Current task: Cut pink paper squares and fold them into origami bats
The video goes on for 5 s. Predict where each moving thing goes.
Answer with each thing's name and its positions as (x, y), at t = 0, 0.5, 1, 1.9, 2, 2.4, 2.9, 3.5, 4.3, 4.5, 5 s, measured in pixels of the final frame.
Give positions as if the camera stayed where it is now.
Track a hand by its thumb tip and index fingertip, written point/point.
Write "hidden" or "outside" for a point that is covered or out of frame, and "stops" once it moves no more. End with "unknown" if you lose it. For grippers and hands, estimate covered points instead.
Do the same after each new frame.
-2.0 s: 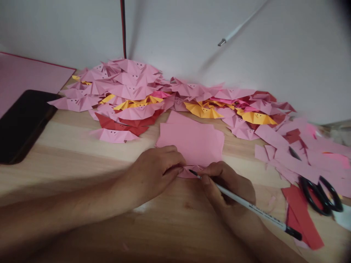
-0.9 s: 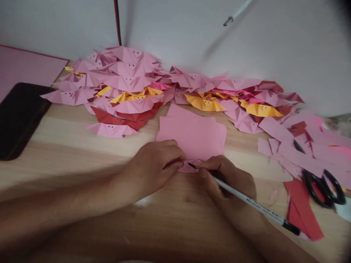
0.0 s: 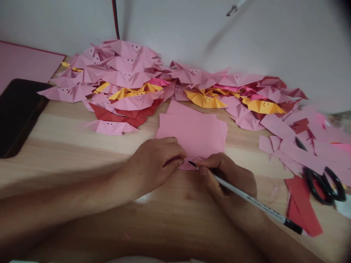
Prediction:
white pen with black ends: (245, 196) (245, 195) (245, 196) (245, 195) (249, 194) (245, 195) (242, 195) (258, 183) (249, 193) (246, 190) (245, 189)
right hand: (203, 169)/(201, 170) (204, 167)/(200, 169) (203, 168)/(200, 169) (204, 169)/(202, 167) (206, 168)/(205, 165) (206, 172)/(204, 169) (203, 171)/(202, 168) (216, 161)/(214, 160) (211, 171)/(206, 174) (209, 168)/(204, 171) (205, 166)/(200, 166)

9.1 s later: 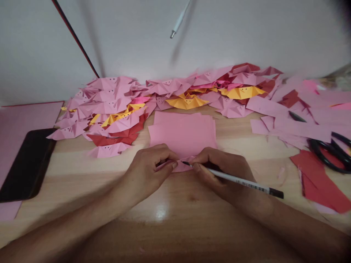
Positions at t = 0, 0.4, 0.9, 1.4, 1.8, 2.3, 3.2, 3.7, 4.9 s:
white pen with black ends: (232, 178) (232, 178) (231, 178) (238, 176) (239, 175) (236, 176) stops

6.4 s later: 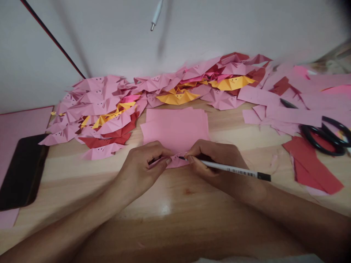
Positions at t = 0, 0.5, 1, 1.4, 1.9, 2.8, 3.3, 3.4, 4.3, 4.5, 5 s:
pink origami bat: (177, 161) (176, 161) (176, 161) (176, 160) (176, 161) (176, 161) (180, 162) (181, 166) (61, 82) hidden hidden
white pen with black ends: (224, 167) (224, 168) (223, 167) (230, 163) (226, 168) (225, 167) hidden hidden hidden hidden hidden
left hand: (169, 158)/(176, 161) (168, 158)/(175, 161) (168, 158)/(177, 159) (169, 158)/(178, 158) (169, 159)/(178, 157) (168, 159)/(179, 156) (168, 163)/(178, 163) (171, 166)/(180, 165) (30, 85)/(33, 63) (76, 136)/(81, 117) (154, 166)/(160, 157)
right hand: (194, 158)/(190, 162) (193, 159)/(190, 161) (195, 159)/(190, 162) (197, 157)/(194, 161) (194, 158)/(191, 162) (193, 159)/(191, 163) (202, 144)/(192, 138) (201, 146)/(187, 138) (197, 161)/(188, 149) (201, 154)/(192, 142) (226, 124)/(214, 115)

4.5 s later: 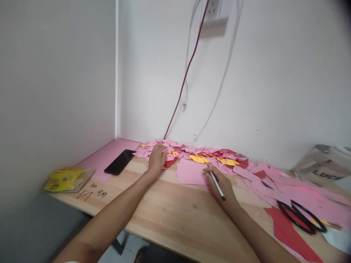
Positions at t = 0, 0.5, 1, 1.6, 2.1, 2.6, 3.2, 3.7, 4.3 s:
white pen with black ends: (217, 183) (225, 179) (232, 182) (236, 183) stops
pink paper square: (191, 174) (191, 174) (191, 174) (195, 170) (196, 170) (192, 180) (199, 170) (191, 194) (189, 196)
left hand: (165, 152)/(170, 148) (185, 176)/(188, 175) (187, 181)/(185, 183) (185, 176)/(183, 179) (184, 170)/(180, 172) (191, 173)/(188, 178) (186, 169)/(183, 172) (177, 195)/(178, 200) (179, 202)/(178, 208)
right hand: (207, 173)/(205, 172) (219, 168)/(217, 166) (231, 178)/(228, 170) (205, 179)/(204, 172) (211, 176)/(215, 185) (201, 181)/(206, 187) (210, 170)/(210, 162) (219, 183)/(207, 176) (207, 212)/(203, 210)

